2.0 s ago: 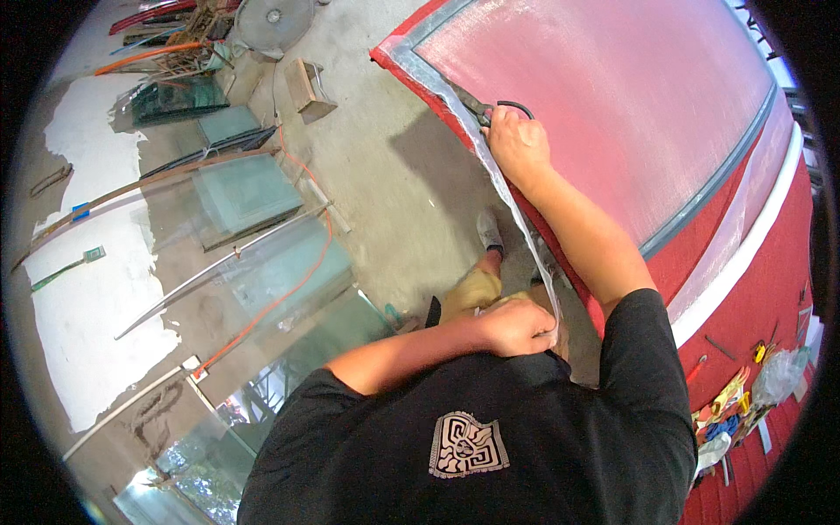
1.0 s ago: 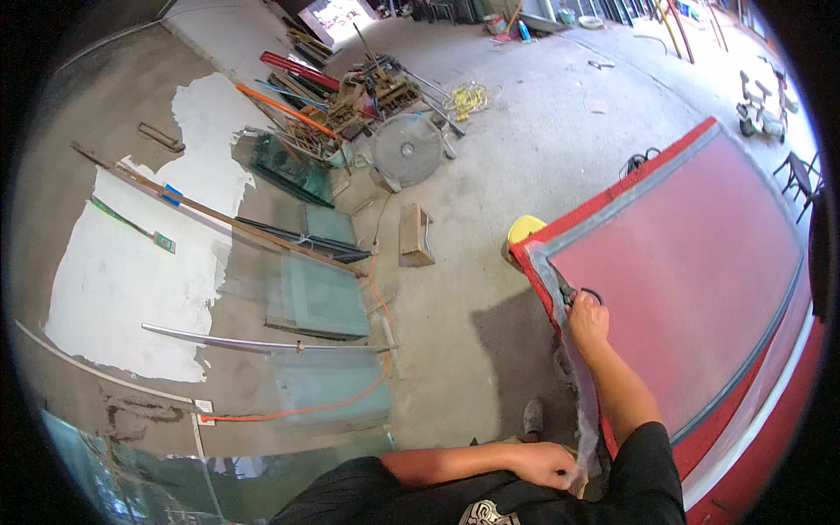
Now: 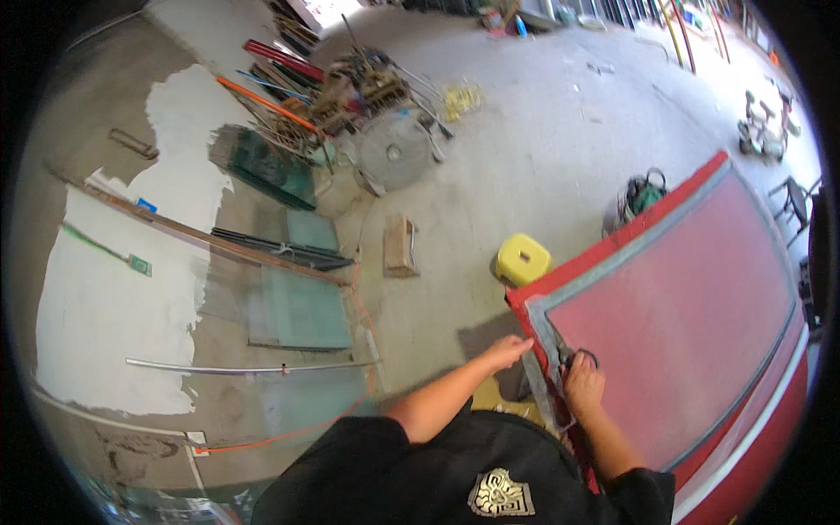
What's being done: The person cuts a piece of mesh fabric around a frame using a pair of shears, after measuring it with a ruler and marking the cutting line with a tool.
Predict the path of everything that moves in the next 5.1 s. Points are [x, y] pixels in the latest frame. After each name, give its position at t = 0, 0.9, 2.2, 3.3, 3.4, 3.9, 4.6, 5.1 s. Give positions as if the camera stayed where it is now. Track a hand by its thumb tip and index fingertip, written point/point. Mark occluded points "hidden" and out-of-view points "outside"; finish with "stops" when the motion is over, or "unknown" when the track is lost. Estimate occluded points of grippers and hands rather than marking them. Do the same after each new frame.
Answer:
black-handled metal shears: [568, 356] [565, 355] [562, 352] [554, 343] [555, 346] [535, 370] [539, 370] [501, 372]
translucent strip of mesh: [538, 385] [548, 370] [546, 366] [533, 359] [529, 355] [505, 326] [509, 341] [512, 288]
left hand: [532, 341]/[522, 348] [544, 338]/[538, 345] [542, 334]/[541, 338] [528, 334]/[527, 338] [524, 331]/[522, 335] [517, 298]/[522, 295] [508, 332]/[522, 320] [493, 257]/[510, 266]
right hand: [564, 369]/[581, 359] [560, 369]/[577, 363] [556, 366]/[572, 359] [551, 358]/[569, 351] [552, 360]/[570, 354] [520, 382]/[543, 383] [524, 377]/[541, 377] [488, 364]/[498, 375]

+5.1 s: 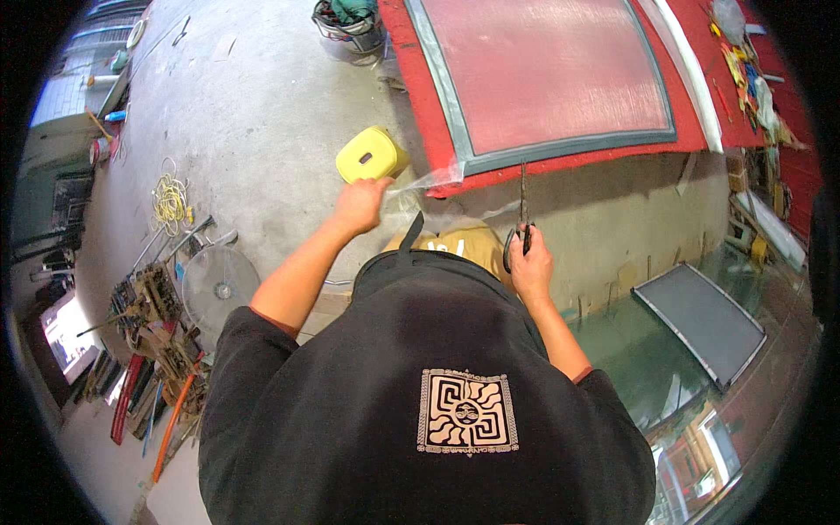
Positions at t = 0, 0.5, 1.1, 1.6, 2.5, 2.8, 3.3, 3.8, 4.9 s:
black-handled metal shears: [524, 223] [527, 225] [506, 213] [500, 207] [482, 195] [482, 192] [475, 167] [473, 145] [446, 67]
translucent strip of mesh: [417, 188] [410, 161] [454, 168] [451, 175] [454, 176] [453, 174] [453, 174] [450, 162] [427, 130]
left hand: [375, 204]/[389, 184] [361, 171]/[361, 139] [462, 166]/[440, 150] [454, 162]/[443, 167] [461, 163]/[456, 171] [461, 164]/[457, 171] [458, 166]/[458, 171] [448, 170]/[449, 173] [424, 188]/[418, 188]
right hand: [513, 237]/[525, 227] [518, 236]/[533, 227] [496, 236]/[523, 220] [493, 229]/[517, 213] [473, 213]/[497, 207] [475, 210]/[497, 205] [470, 186]/[493, 183] [466, 160]/[489, 155] [443, 84]/[465, 80]

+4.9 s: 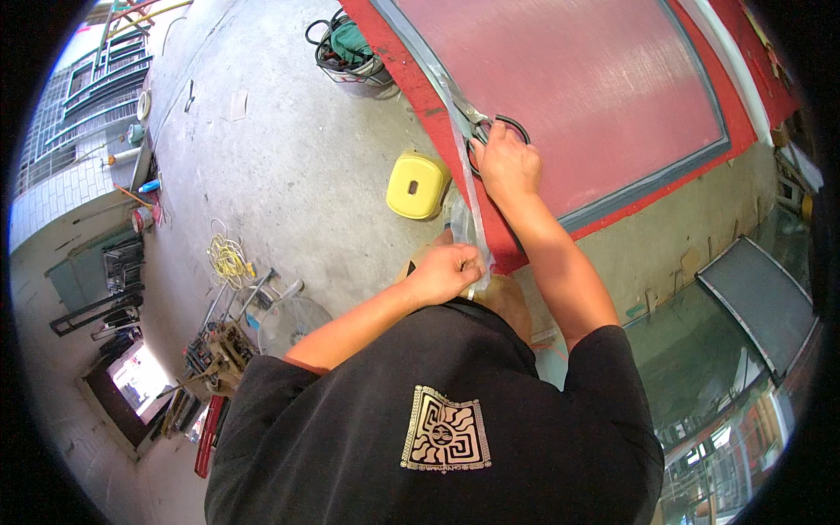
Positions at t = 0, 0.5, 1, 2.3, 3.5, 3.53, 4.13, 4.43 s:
black-handled metal shears: [475, 121] [496, 155] [494, 150] [486, 142] [484, 136] [484, 136] [480, 124] [478, 124]
translucent strip of mesh: [471, 203] [460, 200] [464, 204] [456, 152] stops
left hand: [479, 271]/[473, 270] [473, 271]/[466, 275] [476, 269]/[468, 275] [450, 114]/[449, 125] stops
right hand: [476, 142]/[500, 132] [491, 185]/[521, 163] [490, 176]/[515, 163] [482, 167]/[508, 154] [482, 162]/[508, 146] [481, 162]/[507, 145] [475, 150]/[501, 136] [475, 149]/[499, 137]

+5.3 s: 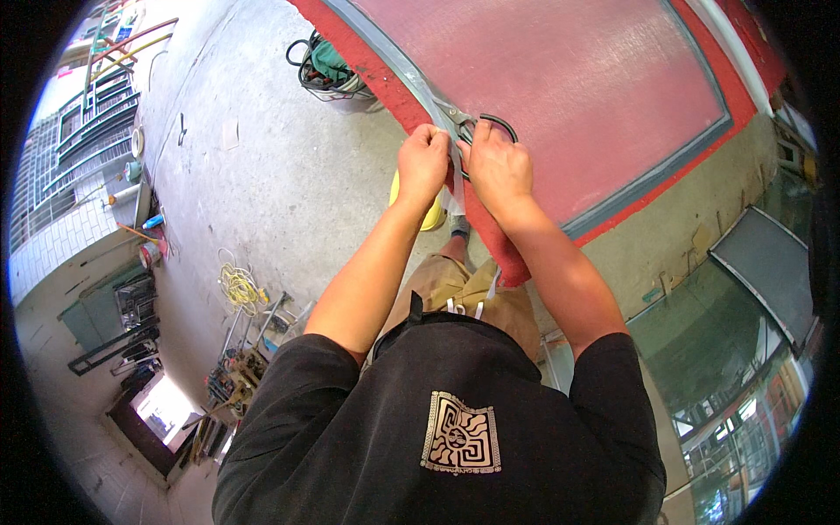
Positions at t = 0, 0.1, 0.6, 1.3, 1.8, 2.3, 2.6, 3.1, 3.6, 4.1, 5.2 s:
black-handled metal shears: [463, 122] [461, 118] [443, 92] [416, 59] [394, 34] [379, 16] [383, 22] [454, 214] [519, 288] [521, 230] [378, 62]
translucent strip of mesh: [455, 163] [455, 162] [449, 156] [426, 129] [413, 117] [403, 110] [401, 113] [336, 131] [325, 111] [282, 123] [323, 40]
left hand: [443, 133]/[445, 144] [442, 133]/[445, 145] [439, 140]/[441, 150] [434, 147]/[437, 157] [431, 158]/[434, 165] [426, 165]/[427, 174] [423, 166]/[424, 175] [345, 175]/[354, 179] [315, 165]/[308, 158] [266, 163]/[263, 154] [297, 45]/[300, 42]
right hand: [461, 145]/[484, 132] [460, 140]/[483, 129] [444, 114]/[467, 101] [417, 81]/[440, 66] [395, 55]/[418, 41] [378, 35]/[400, 22] [384, 42]/[408, 31] [450, 237]/[475, 217] [516, 316]/[532, 294] [510, 258]/[528, 236] [360, 93]/[398, 76]

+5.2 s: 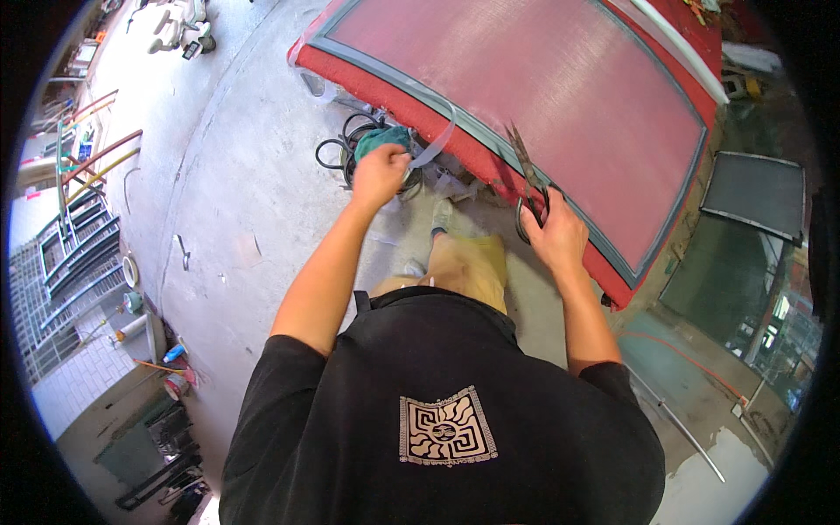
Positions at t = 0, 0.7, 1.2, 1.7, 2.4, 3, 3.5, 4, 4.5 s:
black-handled metal shears: [530, 180] [499, 148] [483, 140] [481, 139] [464, 122] [429, 94] [396, 74] [372, 63] [364, 59]
translucent strip of mesh: [430, 150] [453, 137] [452, 131] [451, 126] [445, 123] [426, 117] [406, 115] [389, 112] [383, 112]
left hand: [405, 157]/[398, 152] [450, 124]/[445, 143] [452, 125]/[450, 145] [454, 126]/[449, 146] [454, 134]/[449, 148] [447, 144]/[440, 158] [439, 155]/[427, 167] [431, 164]/[419, 174] [424, 172]/[413, 180]
right hand: [526, 210]/[549, 190] [500, 166]/[514, 141] [487, 158]/[501, 134] [484, 156]/[499, 134] [469, 136]/[482, 115] [432, 109]/[445, 88] [400, 88]/[411, 71] [373, 75]/[384, 58] [367, 71]/[379, 56]

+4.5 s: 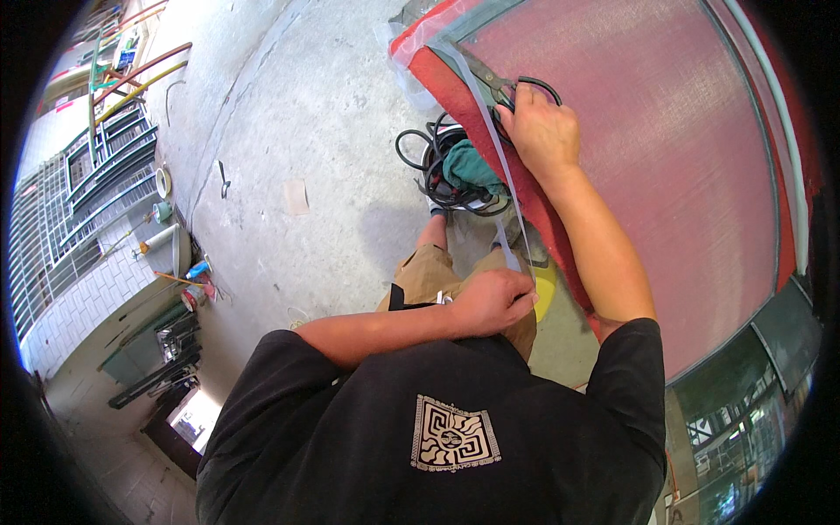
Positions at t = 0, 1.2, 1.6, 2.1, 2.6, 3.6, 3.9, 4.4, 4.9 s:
black-handled metal shears: [503, 89] [503, 90] [493, 86] [483, 95] [476, 111] [448, 108] [431, 112] [433, 90] [427, 83]
translucent strip of mesh: [509, 184] [452, 209] [394, 207] [369, 137] [313, 127] [417, 53] [434, 62] [439, 67] [433, 60]
left hand: [533, 298]/[517, 297] [430, 323]/[423, 322] [372, 296]/[367, 306] [324, 228]/[329, 232] [256, 163]/[265, 157] [417, 67]/[427, 35] [448, 57]/[449, 14] [445, 64]/[442, 47] [451, 56]/[448, 54]
right hand: [502, 109]/[524, 93] [501, 110]/[529, 104] [490, 109]/[520, 108] [478, 111]/[508, 111] [469, 125]/[501, 128] [423, 125]/[460, 128] [403, 123]/[438, 134] [404, 97]/[439, 112] [397, 90]/[430, 108]

